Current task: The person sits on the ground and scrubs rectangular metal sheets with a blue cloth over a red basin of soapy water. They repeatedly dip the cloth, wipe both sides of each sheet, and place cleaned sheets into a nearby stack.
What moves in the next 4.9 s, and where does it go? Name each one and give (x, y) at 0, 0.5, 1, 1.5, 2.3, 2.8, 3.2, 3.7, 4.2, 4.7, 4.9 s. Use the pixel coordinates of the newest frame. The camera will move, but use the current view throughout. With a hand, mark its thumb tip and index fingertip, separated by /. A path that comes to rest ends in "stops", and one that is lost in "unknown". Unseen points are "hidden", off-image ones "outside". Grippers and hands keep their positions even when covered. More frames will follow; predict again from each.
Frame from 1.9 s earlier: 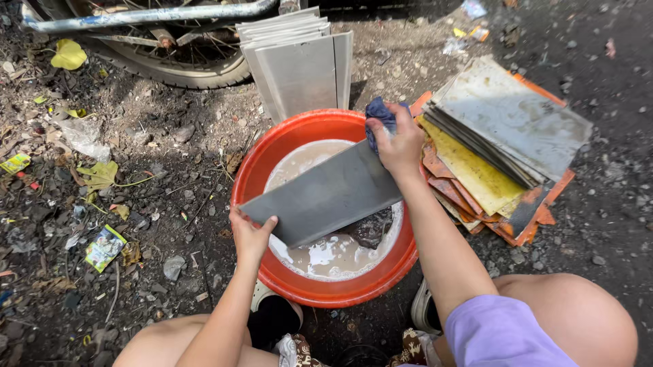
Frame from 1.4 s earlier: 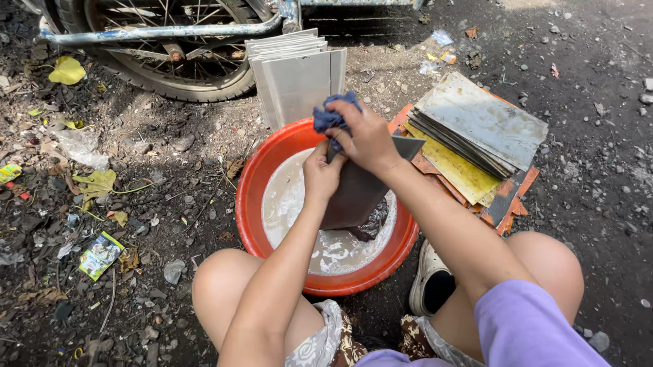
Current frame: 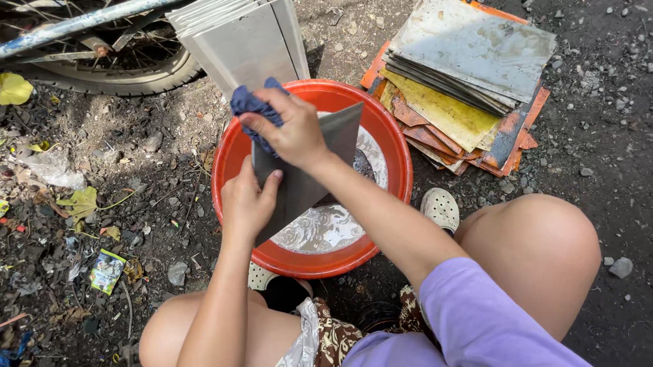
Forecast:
gray metal sheet: (304, 178) (284, 167) (261, 183) (266, 188) (277, 190) (280, 181) (282, 186) (280, 186) (284, 190) (281, 191) (284, 187)
blue cloth: (255, 107) (298, 98) (309, 133) (361, 138) (281, 167) (286, 160) (298, 167) (326, 144) (265, 159) (349, 174) (349, 197)
left hand: (279, 174)/(262, 165) (264, 182)/(246, 173) (229, 195)/(208, 188) (229, 200)/(213, 190) (246, 187)/(222, 171) (245, 185)/(222, 172) (247, 186)/(223, 174) (246, 183)/(220, 171) (247, 180)/(220, 167) (237, 180)/(221, 174) (236, 167)/(229, 162)
right hand: (248, 121)/(260, 99) (292, 104)/(296, 94) (311, 141)/(308, 128) (363, 160)/(351, 142) (290, 171)/(286, 144) (293, 178)/(282, 158) (299, 188)/(291, 176) (325, 156)/(320, 142) (261, 170)/(255, 153) (348, 187)/(341, 171) (355, 194)/(348, 183)

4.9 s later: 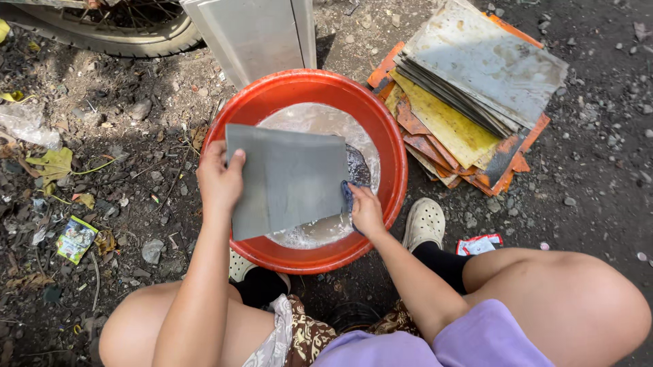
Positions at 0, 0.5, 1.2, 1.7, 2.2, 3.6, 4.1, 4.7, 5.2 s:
gray metal sheet: (288, 180) (314, 168) (279, 197) (277, 197) (272, 191) (282, 11) stops
blue cloth: (349, 198) (415, 164) (261, 182) (260, 151) (338, 180) (367, 165) stops
stained gray metal sheet: (486, 61) (486, 61) (486, 61) (486, 61) (486, 61) (486, 61) (486, 61) (478, 71) (296, 65)
left hand: (241, 152)/(234, 145) (306, 183)/(322, 179) (240, 186)/(222, 172) (239, 191)/(214, 173) (234, 186)/(212, 168) outside (423, 26)/(432, 2) (419, 54)/(406, 47) (253, 68)/(234, 46)
right hand: (356, 196)/(350, 183) (432, 151)/(422, 141) (273, 200)/(262, 181) (267, 180)/(254, 154) (339, 198)/(338, 180) (397, 134)/(373, 123) (535, 104)/(546, 85) (542, 115)/(556, 106) (414, 138)/(402, 109)

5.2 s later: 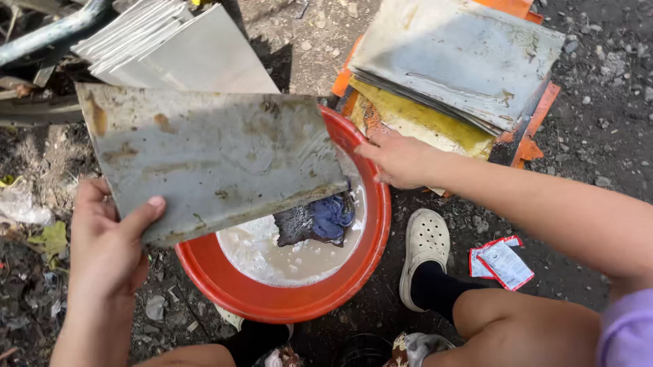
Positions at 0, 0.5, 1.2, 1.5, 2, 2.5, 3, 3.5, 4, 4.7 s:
blue cloth: (331, 216) (306, 156) (335, 166) (333, 179) (189, 267) (191, 273) (282, 204) (305, 235) (304, 236) (264, 209)
stained gray metal sheet: (214, 161) (191, 252) (222, 255) (227, 246) (245, 234) (247, 235) (238, 237) (237, 244) (229, 243) (223, 242)
left hand: (154, 201)/(126, 186) (140, 299)/(120, 294) (184, 283)/(152, 267) (188, 278)/(155, 262) (204, 270)/(173, 260) (212, 277)/(183, 263) (199, 273)/(169, 260) (193, 267)/(163, 252) (185, 268)/(171, 244) (169, 263)/(149, 253)
right hand: (378, 183)/(358, 152) (324, 160)/(304, 152) (339, 174)/(323, 168) (337, 173)/(328, 171) (181, 240)/(161, 234) (182, 260)/(170, 251) (268, 213)/(271, 189) (296, 245)/(291, 219) (303, 246)/(301, 222) (238, 208)/(243, 188)

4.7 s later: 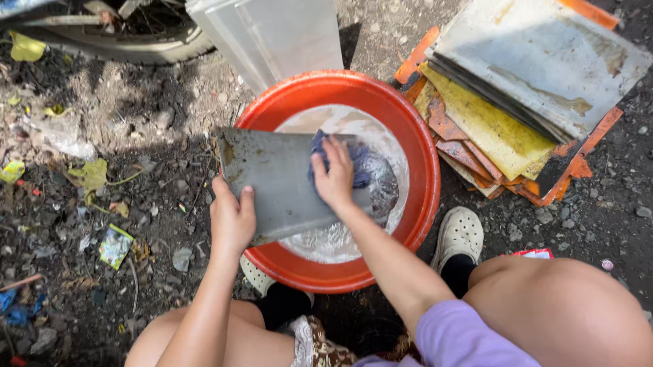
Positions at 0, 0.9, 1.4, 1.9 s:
stained gray metal sheet: (291, 183) (286, 190) (277, 191) (282, 198)
left hand: (247, 187)/(229, 175) (244, 201)/(224, 194) (243, 201)/(224, 192) (238, 203)/(219, 196)
right hand: (312, 154)/(319, 137) (330, 151)/(325, 136) (331, 152)/(328, 135) (323, 162)/(325, 145)

